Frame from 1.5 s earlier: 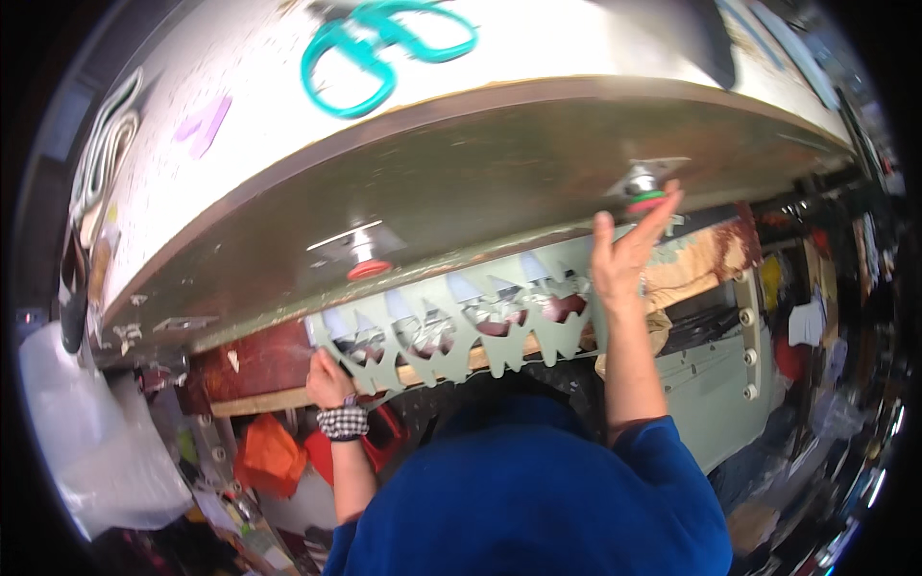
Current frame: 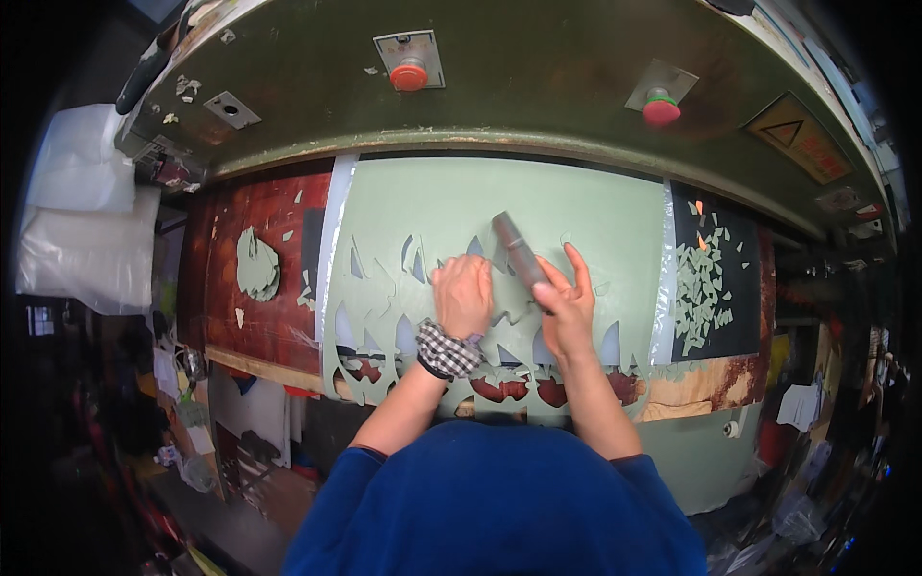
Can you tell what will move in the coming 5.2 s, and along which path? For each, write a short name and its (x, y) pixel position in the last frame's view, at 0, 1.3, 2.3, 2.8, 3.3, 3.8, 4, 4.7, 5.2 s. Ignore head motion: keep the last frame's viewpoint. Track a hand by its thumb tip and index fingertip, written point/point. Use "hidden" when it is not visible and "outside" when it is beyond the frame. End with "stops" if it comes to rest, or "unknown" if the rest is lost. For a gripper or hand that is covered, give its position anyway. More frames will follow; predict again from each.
metal cutting die: (520, 256) (563, 278) (571, 228) (575, 203) (597, 208) (638, 238) (707, 299) (630, 223) (619, 202)
pale green sheet with cut-outs: (497, 274) (497, 274) (530, 232) (530, 251) (503, 231) (503, 231) (503, 231) (503, 231) (482, 273)
red wooden sliding press board: (483, 281) (483, 281) (580, 238) (571, 259) (506, 240) (506, 240) (506, 240) (506, 240) (486, 282)
left hand: (485, 263)/(481, 268) (367, 314)/(372, 301) (329, 208)/(329, 212) (311, 222)/(310, 220) (455, 223)/(460, 215) (581, 231)/(575, 228) (541, 223)/(534, 223) (400, 220)/(394, 196) (325, 274)/(322, 278)
right hand: (538, 286)/(560, 245) (550, 314)/(599, 259) (637, 224)/(644, 231) (613, 245)/(643, 233) (585, 244)/(620, 213) (656, 263)/(649, 232) (722, 322)/(708, 284) (606, 258)/(654, 213) (660, 172)/(717, 174)

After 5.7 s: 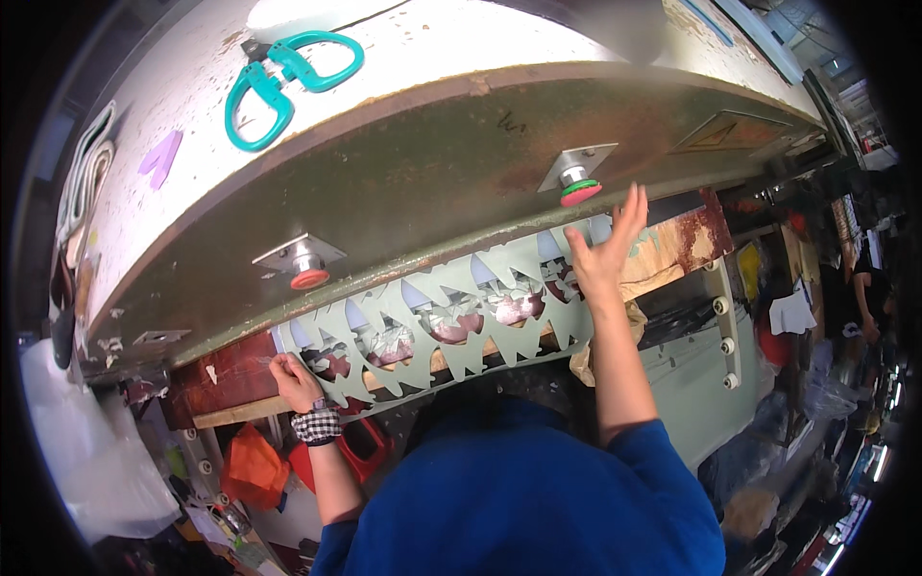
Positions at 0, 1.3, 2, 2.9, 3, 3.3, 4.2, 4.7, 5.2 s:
metal cutting die: hidden (648, 298) (684, 308) (671, 331) stops
bunch of pale green cut pieces: hidden hidden (419, 375) (417, 459) (405, 458) (367, 447) (416, 385) (420, 379) (401, 393)
left hand: (289, 356)/(285, 356) (501, 339)/(502, 325) (391, 377)/(392, 370) (400, 453)/(407, 443) (383, 450)/(390, 441) (341, 449)/(347, 438) (440, 382)/(420, 359) (438, 384)/(425, 367) (403, 381)/(388, 363)
right hand: (561, 227)/(633, 188) (653, 322)/(660, 281) (675, 309)/(703, 297) (459, 363)/(468, 365) (451, 359)/(456, 354) (425, 343)/(425, 332) (526, 364)/(530, 344) (504, 368)/(494, 347) (495, 367)/(482, 349)

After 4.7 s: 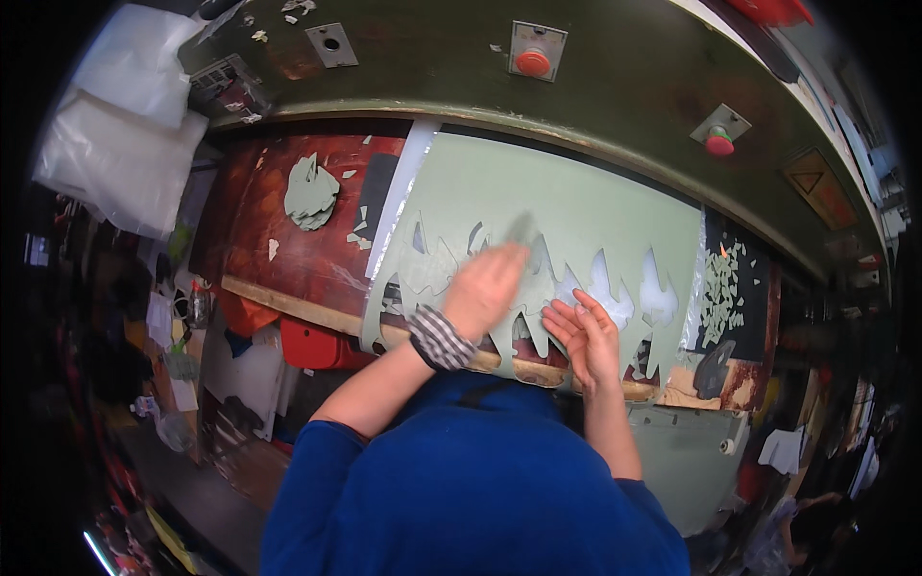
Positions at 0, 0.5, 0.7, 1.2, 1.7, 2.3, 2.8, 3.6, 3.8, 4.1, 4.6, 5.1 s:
bunch of pale green cut pieces: (511, 259) (488, 259) (479, 258) hidden hidden (487, 276) (487, 250) (469, 245) (469, 244) (464, 248) (443, 254) (432, 282)
left hand: (515, 284)/(522, 253) (490, 256)/(496, 225) (486, 287)/(490, 254) (527, 252)/(517, 244) (381, 234)/(375, 208) (412, 246)/(408, 223) (500, 298)/(500, 262) (454, 259)/(437, 226) (468, 266)/(444, 226) (467, 265)/(451, 227) (431, 256)/(425, 242) (425, 299)/(414, 280)
right hand: (578, 306)/(573, 292) (575, 295)/(568, 280) (547, 299)/(541, 282) (530, 258)/(521, 252) (544, 284)/(535, 274) (531, 289)/(527, 277) (536, 281)/(530, 272) (510, 221)/(505, 207) (506, 218)/(503, 205) (490, 239)/(488, 220) (494, 258)/(508, 255) (453, 279)/(471, 233)

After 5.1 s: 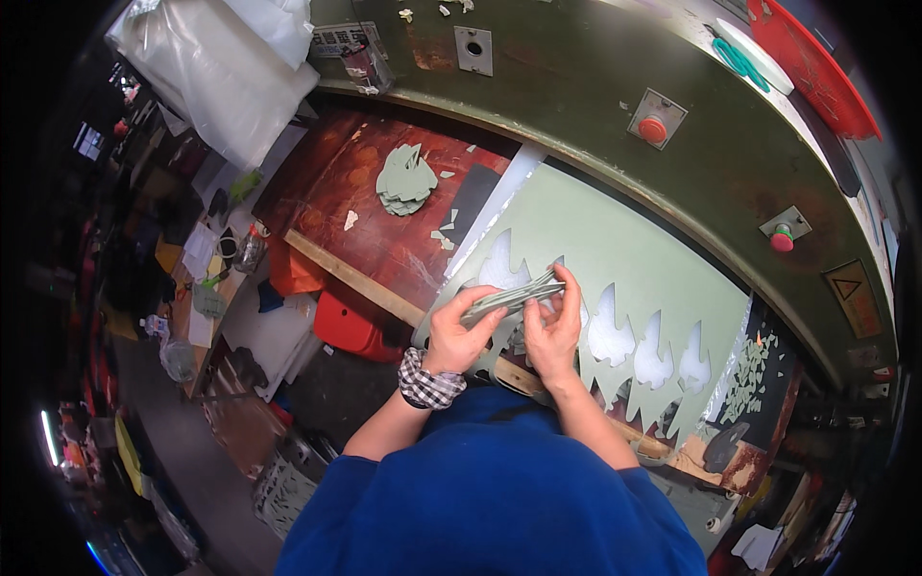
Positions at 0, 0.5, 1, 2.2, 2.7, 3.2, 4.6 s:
bunch of pale green cut pieces: (513, 297) (496, 294) (504, 310) (470, 302) (475, 314) (382, 187) hidden
left hand: (501, 311)/(495, 291) (484, 309)/(471, 284) (493, 321)/(492, 300) (440, 302)/(450, 277) (467, 304)/(478, 280) (381, 215)/(374, 195) (547, 280)/(558, 251)
right hand: (529, 300)/(557, 264) (520, 300)/(550, 267) (523, 303)/(529, 302) (500, 325)/(497, 306) (538, 320)/(532, 331) (600, 318)/(591, 326) (702, 435)/(726, 446)

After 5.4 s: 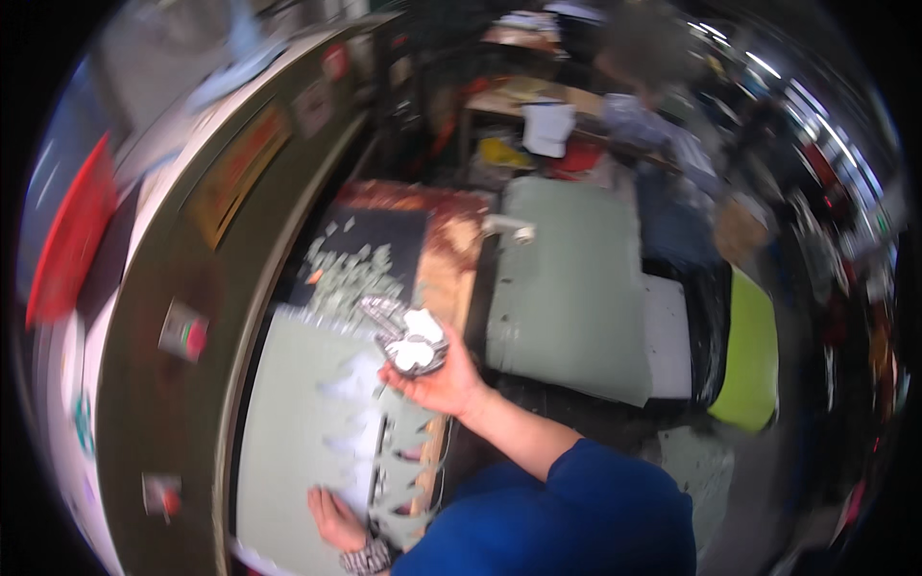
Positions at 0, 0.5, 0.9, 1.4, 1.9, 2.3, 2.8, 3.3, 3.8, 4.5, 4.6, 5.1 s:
metal cutting die: (408, 337) (303, 491) outside outside outside outside outside (231, 539) (219, 461) (264, 479) (264, 479) hidden
pale green sheet with cut-outs: (331, 446) (315, 491) (299, 505) (311, 491) (307, 484) (313, 459) (289, 506) (239, 489) (239, 489) (280, 471) (288, 475) (347, 471)
red wooden sliding press board: (353, 403) (353, 403) (353, 403) (334, 524) (305, 522) (318, 511) (293, 562) (271, 530) (271, 530) (326, 487) (335, 483) (373, 468)
left hand: (332, 497)/(323, 489) (343, 560)/(334, 558) (329, 571)/(308, 571) outside/(301, 572) (301, 566)/(311, 572) (304, 562)/(309, 564) (295, 547)/(296, 550) (276, 540)/(274, 539) (270, 538)/(267, 540) (279, 551)/(267, 548) (290, 570)/(284, 570) (317, 569)/outside
right hand: (441, 317)/(396, 328) (371, 407)/(337, 438) (325, 551)/(285, 529) (296, 500)/(266, 459) (220, 343)/(242, 279) (363, 293)/(372, 279) (252, 385)/(237, 358) (269, 513)/(242, 471) (241, 448)/(237, 426) (254, 449)/(225, 397) (226, 373)/(228, 311) (285, 335)/(295, 276)

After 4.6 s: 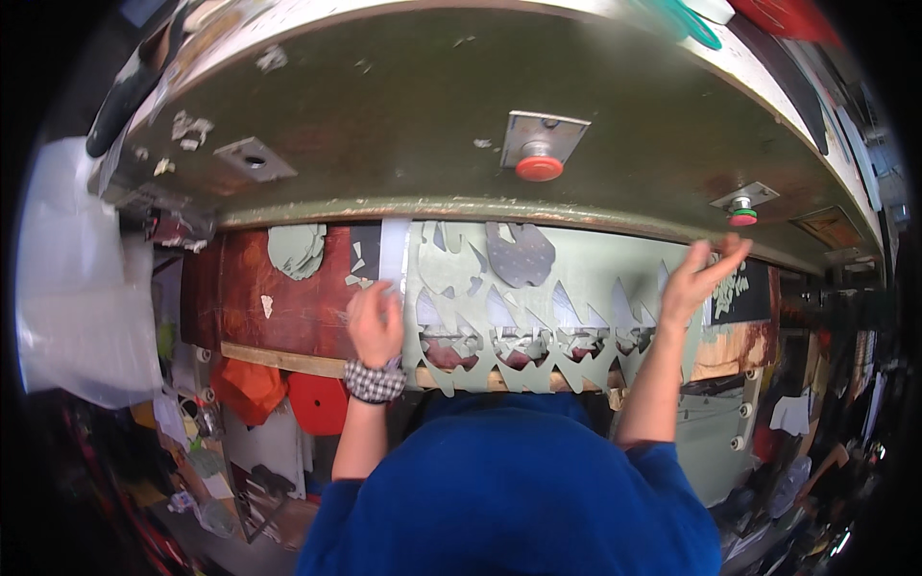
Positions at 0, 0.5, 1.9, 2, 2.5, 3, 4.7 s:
metal cutting die: (519, 253) hidden (550, 342) (598, 343) (671, 421) (571, 364) (569, 257)
pale green sheet with cut-outs: (547, 295) (540, 342) (540, 342) (540, 342) (540, 342) (540, 342) (597, 316)
red wooden sliding press board: (490, 302) (492, 321) (492, 321) (492, 321) (492, 321) (492, 321) (617, 293)
left hand: (391, 295)/(386, 285) (400, 324)/(392, 338) (499, 358)/(494, 361) (485, 359)/(479, 362) (578, 415)/(593, 391) (474, 416)/(484, 406) (496, 280)/(493, 266)
right hand: (685, 236)/(736, 234) (706, 288)/(757, 300) (573, 378)/(584, 326) (627, 375)/(613, 332) (688, 441)/(674, 406) (559, 392)/(600, 352) (569, 314)/(596, 302)

